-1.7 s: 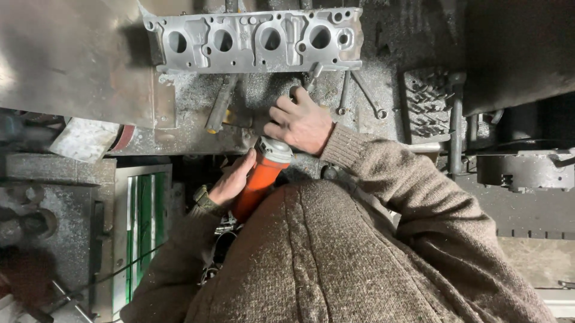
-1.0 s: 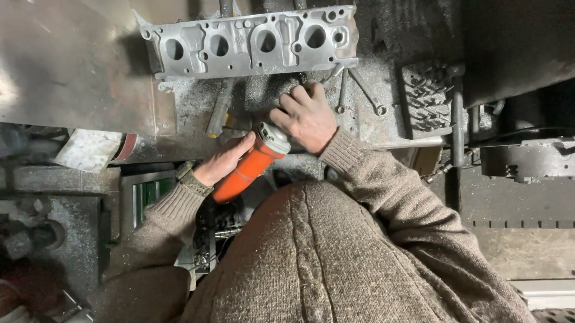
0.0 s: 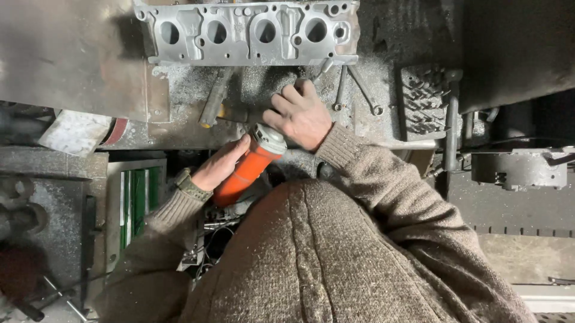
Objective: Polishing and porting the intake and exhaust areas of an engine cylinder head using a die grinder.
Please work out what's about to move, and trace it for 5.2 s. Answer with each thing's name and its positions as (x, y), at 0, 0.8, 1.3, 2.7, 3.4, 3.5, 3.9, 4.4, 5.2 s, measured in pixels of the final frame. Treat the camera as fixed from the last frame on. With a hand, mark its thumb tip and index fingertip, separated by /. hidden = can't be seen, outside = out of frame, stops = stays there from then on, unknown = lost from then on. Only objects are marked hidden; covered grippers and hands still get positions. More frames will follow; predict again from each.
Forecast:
orange die grinder: (264, 150) (268, 158) (246, 193) (154, 95) hidden hidden hidden (120, 109) (120, 109)
aluminium cylinder head: (247, 33) (247, 33) (247, 33) (247, 33) (241, 41) (245, 46) (239, 51) (250, 49) (254, 42)
left hand: (249, 136)/(258, 156) (251, 148)/(259, 156) (265, 217)/(253, 197) (174, 102)/(151, 102) (129, 50)/(130, 22) (137, 48)/(135, 18) (131, 28)/(138, 15) outside/(140, 2) outside/(159, 4)
right hand: (262, 113)/(274, 114) (258, 124)/(268, 123) (221, 170)/(233, 168) (310, 114)/(320, 102) (318, 83)/(351, 27) (324, 87)/(354, 20) (324, 102)/(355, 16) (357, 19)/(363, 41) (391, 3)/(386, 0)

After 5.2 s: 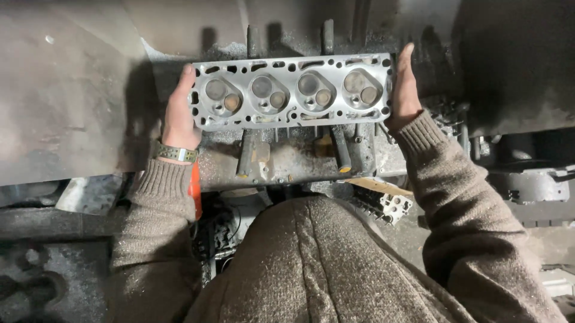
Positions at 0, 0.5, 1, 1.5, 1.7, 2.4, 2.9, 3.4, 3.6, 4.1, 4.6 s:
aluminium cylinder head: (290, 92) (289, 90) (296, 98) (296, 98) (296, 98) (296, 98) (296, 98) (296, 98) (296, 98) (267, 103) (268, 100)
left hand: (183, 70)/(207, 70) (186, 72)/(212, 78) (224, 151)/(220, 144) (305, 251)/(292, 240) (303, 220)/(302, 210) (270, 213)/(272, 189) (265, 199)/(250, 205) (222, 240)/(227, 236) (186, 237)/(208, 233) (154, 105)/(152, 97) (157, 101)/(152, 87)
right hand: (414, 48)/(400, 44) (409, 45)/(395, 46) (337, 141)/(340, 110) (278, 259)/(259, 212) (310, 211)/(283, 166) (348, 76)/(328, 57) (330, 97)/(328, 76) (348, 83)/(363, 59) (369, 94)/(375, 74) (326, 118)/(373, 75) (403, 111)/(415, 90)

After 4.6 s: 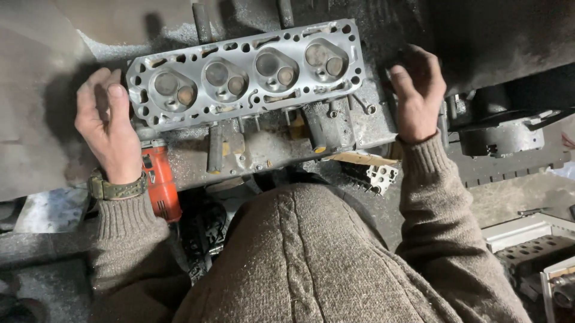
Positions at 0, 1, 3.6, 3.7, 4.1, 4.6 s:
orange die grinder: (155, 157) (155, 157) hidden hidden (152, 137) (179, 203)
aluminium cylinder head: (247, 75) (237, 93) (292, 65) (284, 65) (291, 54) (291, 54)
left hand: (118, 88)/(108, 71) (247, 189)/(243, 176) outside/(325, 1) unknown
right hand: (392, 72)/(403, 47) (255, 59)/(260, 22) (314, 84)/(290, 71) (297, 86)/(276, 79) (239, 173)/(236, 161) (154, 163)/(147, 161)

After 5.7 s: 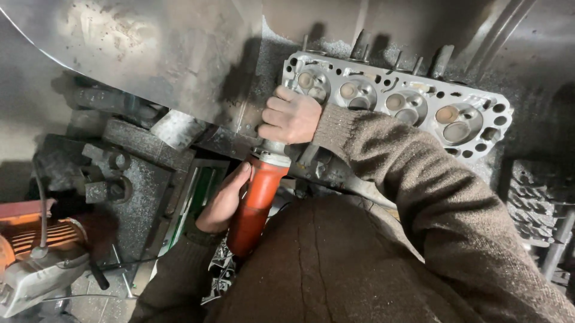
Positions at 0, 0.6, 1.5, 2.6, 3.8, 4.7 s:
orange die grinder: (268, 169) (269, 171) (265, 169) (266, 169) (275, 179) (263, 178)
left hand: (247, 169)/(256, 165) (248, 167)/(258, 170) (248, 160)/(253, 163) (245, 155)/(255, 169) (252, 171)/(264, 185) (244, 167)/(251, 183)
right hand: (259, 129)/(272, 128) (260, 128)/(273, 129) (266, 127)/(275, 126) (267, 130)/(278, 127) (278, 131)/(292, 136) (267, 133)/(279, 135)

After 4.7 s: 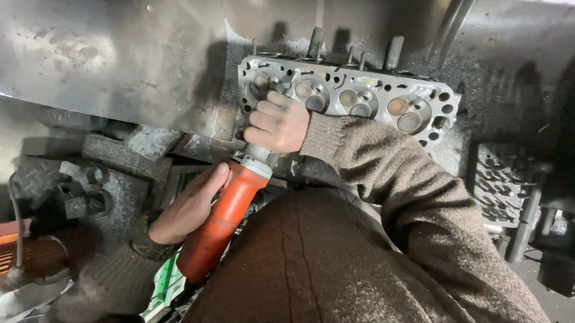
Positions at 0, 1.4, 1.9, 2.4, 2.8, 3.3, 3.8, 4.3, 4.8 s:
orange die grinder: (246, 178) (283, 174) (284, 168) (285, 163) (287, 163) (286, 172) (288, 175) (289, 178) (289, 183)
left hand: (227, 168)/(237, 184) (266, 167)/(266, 186) (260, 174)/(268, 173) (265, 150)/(258, 171) (269, 149)/(263, 169) (271, 170)/(268, 183) (271, 168)/(273, 179) (272, 171)/(275, 184) (270, 174)/(268, 196)
right hand: (244, 132)/(258, 133) (293, 126)/(307, 135) (299, 121)/(312, 132) (306, 117)/(315, 127) (307, 113)/(316, 125) (304, 122)/(313, 137) (309, 131)/(315, 134) (305, 124)/(314, 136) (294, 131)/(303, 139)

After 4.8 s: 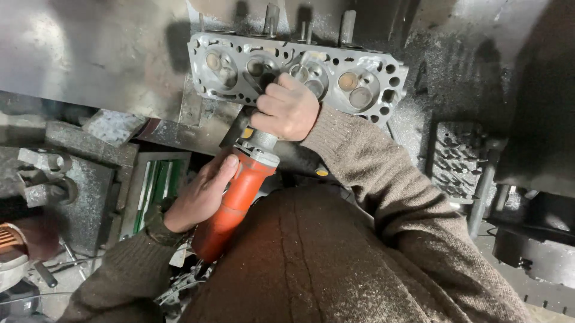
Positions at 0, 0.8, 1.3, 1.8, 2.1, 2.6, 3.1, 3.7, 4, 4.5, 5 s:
orange die grinder: (252, 167) (279, 143) (279, 136) (282, 134) (283, 139) (284, 140) (285, 140) (281, 133) (281, 135) (295, 150) (301, 158)
left hand: (232, 158)/(233, 181) (267, 134)/(272, 139) (265, 131)/(270, 139) (269, 124)/(264, 144) (271, 133)/(268, 150) (269, 136)/(274, 146) (269, 135)/(275, 145) (270, 118)/(265, 143) (266, 126)/(266, 146) (280, 143)/(288, 157) (280, 149)/(292, 165)
right hand: (250, 112)/(263, 119) (289, 94)/(298, 94) (295, 91)/(300, 90) (298, 86)/(303, 90) (294, 84)/(303, 96) (293, 86)/(303, 96) (296, 93)/(302, 96) (297, 86)/(305, 90) (298, 87)/(304, 91) (292, 97)/(309, 105) (290, 108)/(305, 106)

